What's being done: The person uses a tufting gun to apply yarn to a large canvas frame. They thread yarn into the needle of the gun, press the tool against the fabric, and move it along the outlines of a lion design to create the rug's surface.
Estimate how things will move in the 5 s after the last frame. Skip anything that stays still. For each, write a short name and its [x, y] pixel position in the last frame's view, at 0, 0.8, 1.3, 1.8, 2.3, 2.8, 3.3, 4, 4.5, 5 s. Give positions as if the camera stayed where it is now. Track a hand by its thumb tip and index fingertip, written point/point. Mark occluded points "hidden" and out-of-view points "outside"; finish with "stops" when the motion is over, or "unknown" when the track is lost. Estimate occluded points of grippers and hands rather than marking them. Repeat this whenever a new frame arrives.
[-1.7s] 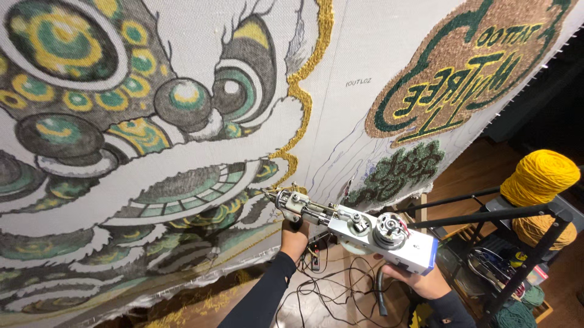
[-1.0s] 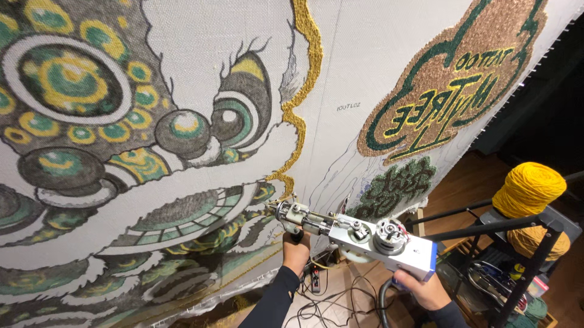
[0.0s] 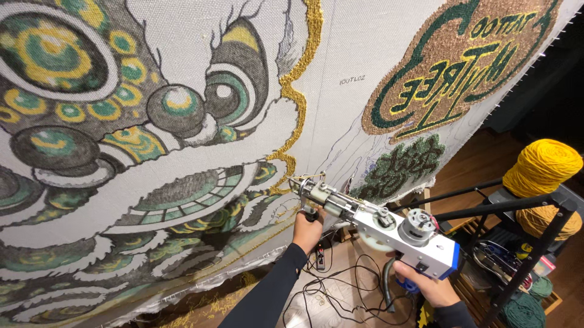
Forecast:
white and blue tufting gun: [381, 225] [367, 228] [363, 221] [359, 218] [344, 209] [324, 207] [320, 205] [320, 202] stops
left hand: [323, 212]/[321, 216] [320, 218]/[322, 222] [318, 210]/[321, 212] [315, 206]/[318, 207] [309, 199]/[303, 208] [290, 192]/[277, 200] [280, 185]/[273, 189] [280, 182]/[272, 186] [280, 178]/[273, 183] [279, 175]/[271, 182]
right hand: [399, 266]/[400, 260] [378, 267]/[380, 268] [367, 256]/[371, 260] [362, 247]/[365, 253] [346, 242]/[351, 241] [326, 240]/[332, 231] [320, 238]/[327, 227] [319, 233]/[326, 226] [320, 231]/[327, 222] [320, 231]/[326, 220]

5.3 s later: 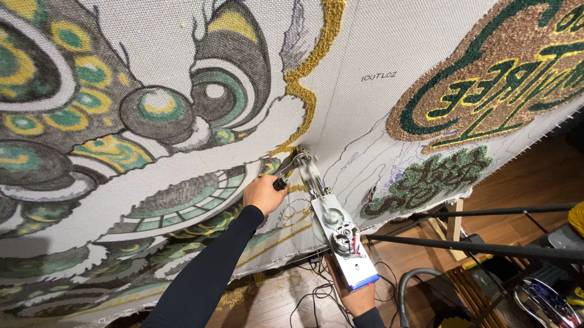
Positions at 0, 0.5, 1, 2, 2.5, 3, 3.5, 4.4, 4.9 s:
white and blue tufting gun: [334, 220] [338, 222] [388, 245] [403, 253] [391, 244] [410, 246] [410, 235] [337, 235] [341, 257]
yellow yarn strand: hidden hidden hidden [329, 274] [329, 274] [329, 274] [403, 290] [487, 308] [519, 269]
left hand: [289, 184]/[279, 190] [292, 188]/[281, 190] [339, 221]/[340, 220] [343, 230]/[344, 231] [335, 224]/[338, 224] [341, 219]/[346, 220] [338, 203]/[339, 198] [284, 216]/[281, 211] [294, 242]/[292, 243]
right hand: [328, 260]/[336, 246] [332, 265]/[339, 254] [394, 294]/[396, 300] [406, 307]/[403, 288] [398, 295]/[400, 290] [411, 301]/[408, 282] outside/[440, 308] outside/[548, 323] [576, 235]/[557, 227]

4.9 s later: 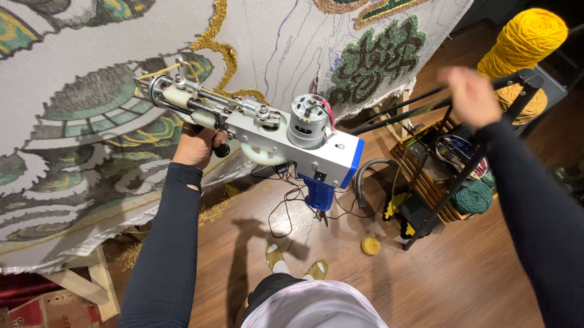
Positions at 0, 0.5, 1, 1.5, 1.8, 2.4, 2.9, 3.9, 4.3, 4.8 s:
white and blue tufting gun: [265, 134] [268, 157] [273, 163] [265, 154] [261, 155] [306, 124] [310, 99] [330, 96] [331, 99] [321, 105]
yellow yarn strand: [401, 106] [372, 90] [393, 87] [423, 66] [437, 78] hidden hidden [169, 79] stops
left hand: [218, 125]/[215, 125] [227, 142]/[224, 138] [230, 150]/[226, 145] [222, 148]/[221, 142] [220, 148]/[219, 142] [248, 119]/[245, 119] [249, 104]/[250, 108] [274, 91]/[279, 92] [274, 93]/[280, 94] [272, 96]/[274, 104]
right hand: [453, 76]/[444, 76] [483, 4]/[473, 15] outside/[465, 1] outside [439, 33]/[445, 42] [370, 186]/[347, 154] [332, 131]/[333, 135] [348, 133]/[348, 133] [343, 134]/[340, 136] [333, 139]/[328, 143]

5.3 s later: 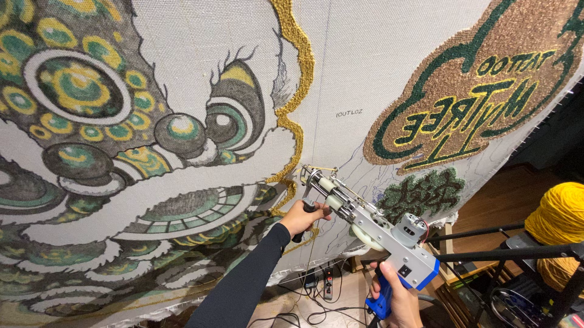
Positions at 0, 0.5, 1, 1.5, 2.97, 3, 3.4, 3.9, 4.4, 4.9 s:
white and blue tufting gun: [374, 231] [370, 233] [362, 230] [360, 231] [342, 222] [342, 222] [326, 211] [327, 203] stops
left hand: [326, 211]/[327, 212] [321, 212]/[322, 214] [314, 213]/[316, 216] [312, 213]/[316, 216] [303, 200]/[305, 204] [302, 200]/[305, 204] [298, 193]/[291, 192] [272, 184]/[264, 181] [272, 179]/[262, 176] [271, 176]/[261, 171]
right hand: [382, 263]/[374, 266] [377, 265]/[365, 269] [371, 266]/[360, 269] [368, 267]/[357, 269] [340, 258]/[340, 260] [339, 257]/[340, 260] [319, 250]/[330, 245] [320, 241]/[327, 234] [317, 245]/[321, 249] [316, 240]/[319, 249]

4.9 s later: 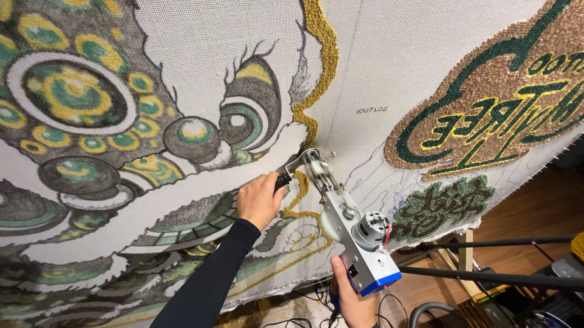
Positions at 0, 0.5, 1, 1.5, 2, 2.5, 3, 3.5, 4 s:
white and blue tufting gun: [346, 220] [354, 221] [390, 242] [395, 252] [381, 250] [382, 249] [382, 244] [373, 235] [344, 213]
left hand: [285, 188]/[275, 181] [303, 193]/[292, 185] [340, 215]/[341, 215] [342, 224]/[344, 224] [335, 227]/[335, 225] [335, 226]/[334, 227] [335, 222]/[334, 223] [331, 214]/[330, 214] [312, 194]/[306, 195]
right hand: [335, 260]/[337, 270] [345, 265]/[346, 271] [398, 293]/[396, 293] [407, 305]/[388, 294] [392, 297]/[374, 287] [390, 294]/[374, 287] [392, 290]/[374, 283] [379, 279]/[366, 273] [349, 263]/[357, 251]

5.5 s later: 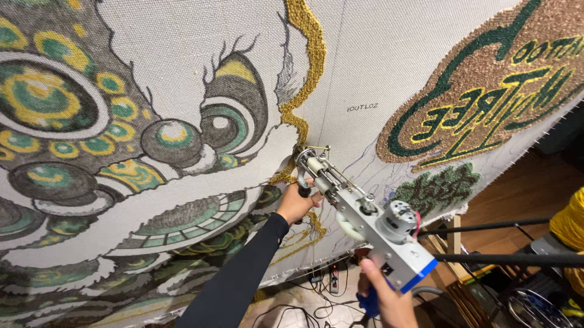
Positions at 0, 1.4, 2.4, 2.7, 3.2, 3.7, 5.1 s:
white and blue tufting gun: [363, 215] [382, 247] [369, 233] [359, 227] [350, 222] [349, 217] [344, 211]
left hand: [320, 194]/[318, 191] [332, 221]/[333, 227] [321, 216]/[321, 218] [313, 210]/[314, 214] [299, 194]/[290, 201] [300, 188]/[287, 192] [304, 180]/[288, 189]
right hand: [366, 264]/[368, 267] [397, 292]/[376, 284] [382, 276]/[361, 272] [368, 270]/[351, 266] [348, 260]/[338, 266] [347, 255]/[335, 260] [337, 255]/[347, 249]

